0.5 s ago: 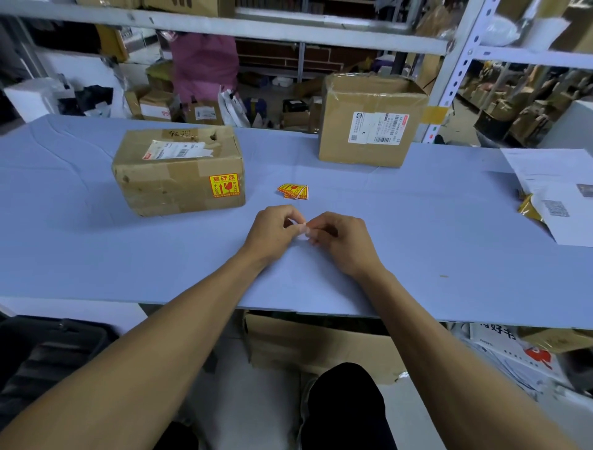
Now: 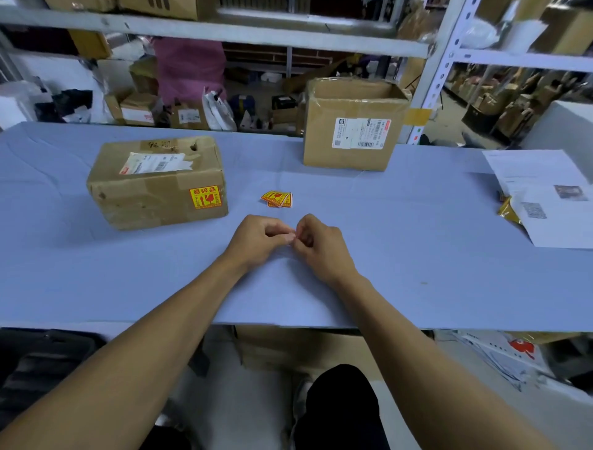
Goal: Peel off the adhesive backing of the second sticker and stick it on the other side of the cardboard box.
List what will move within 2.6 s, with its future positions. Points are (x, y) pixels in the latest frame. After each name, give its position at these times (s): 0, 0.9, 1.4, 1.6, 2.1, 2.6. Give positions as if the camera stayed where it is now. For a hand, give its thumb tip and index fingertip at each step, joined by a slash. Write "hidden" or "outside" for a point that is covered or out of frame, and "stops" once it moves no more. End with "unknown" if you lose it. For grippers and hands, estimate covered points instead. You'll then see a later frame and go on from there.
small white sticker backing paper: (294, 238) (351, 52) hidden hidden hidden hidden
left hand: (289, 239)/(294, 236) (351, 45)/(348, 48) (328, 72)/(330, 79) (273, 102)/(277, 108) (107, 185)/(94, 155) (126, 211)/(114, 154)
right hand: (295, 239)/(298, 237) (407, 78)/(404, 91) (385, 73)/(385, 76) (350, 96)/(355, 105) (215, 154)/(218, 163) (202, 202)/(197, 149)

